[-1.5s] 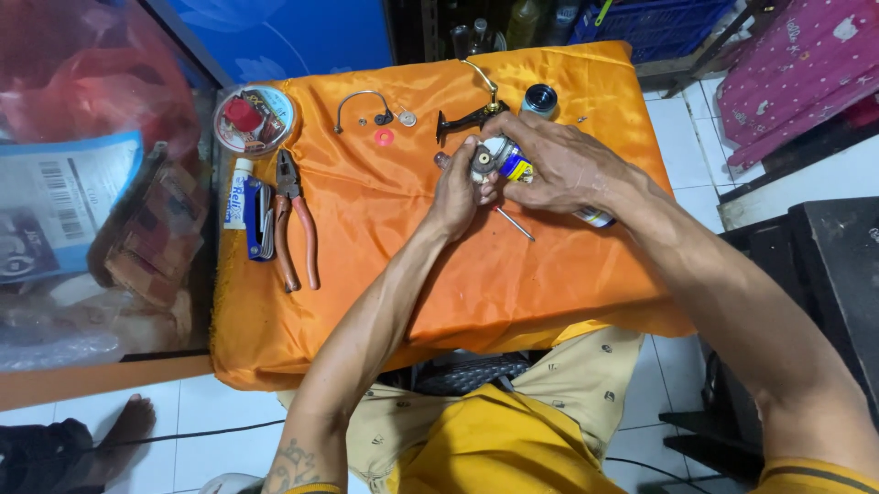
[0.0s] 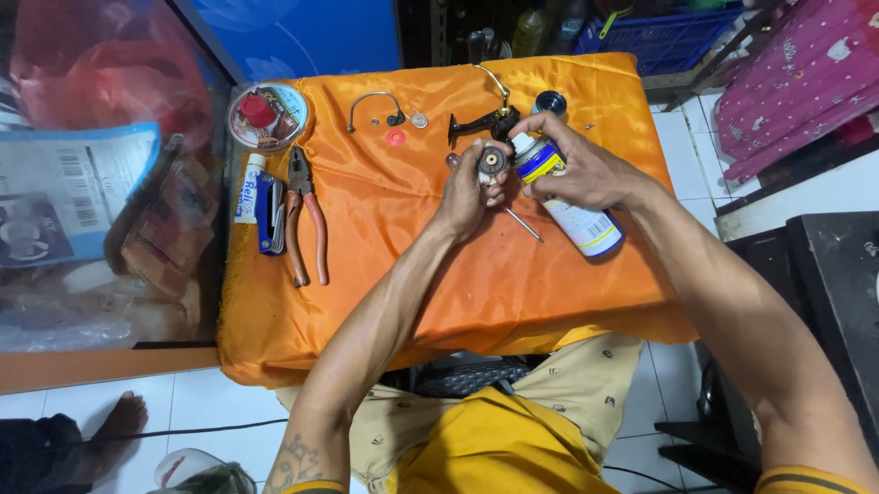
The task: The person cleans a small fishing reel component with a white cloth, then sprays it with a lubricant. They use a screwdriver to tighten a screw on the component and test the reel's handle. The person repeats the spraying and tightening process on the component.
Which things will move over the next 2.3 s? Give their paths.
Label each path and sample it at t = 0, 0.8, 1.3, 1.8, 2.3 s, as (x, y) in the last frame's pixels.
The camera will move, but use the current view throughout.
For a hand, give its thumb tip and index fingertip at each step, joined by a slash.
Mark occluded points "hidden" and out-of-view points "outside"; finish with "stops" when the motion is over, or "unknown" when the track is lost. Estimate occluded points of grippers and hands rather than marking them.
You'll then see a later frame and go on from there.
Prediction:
white and blue lubricant spray can: (567, 196) (536, 169) (636, 123) (260, 283) (168, 323)
small round fishing reel component: (492, 162) (493, 164) (482, 159) (478, 157) (472, 155)
left hand: (481, 141)/(512, 149) (484, 147)/(503, 152) (470, 137)/(498, 152) (467, 135)/(494, 149) (464, 131)/(489, 150)
right hand: (533, 196)/(515, 137) (524, 182)/(490, 133) (620, 105)/(682, 59) (244, 340)/(217, 253) (167, 357)/(142, 291)

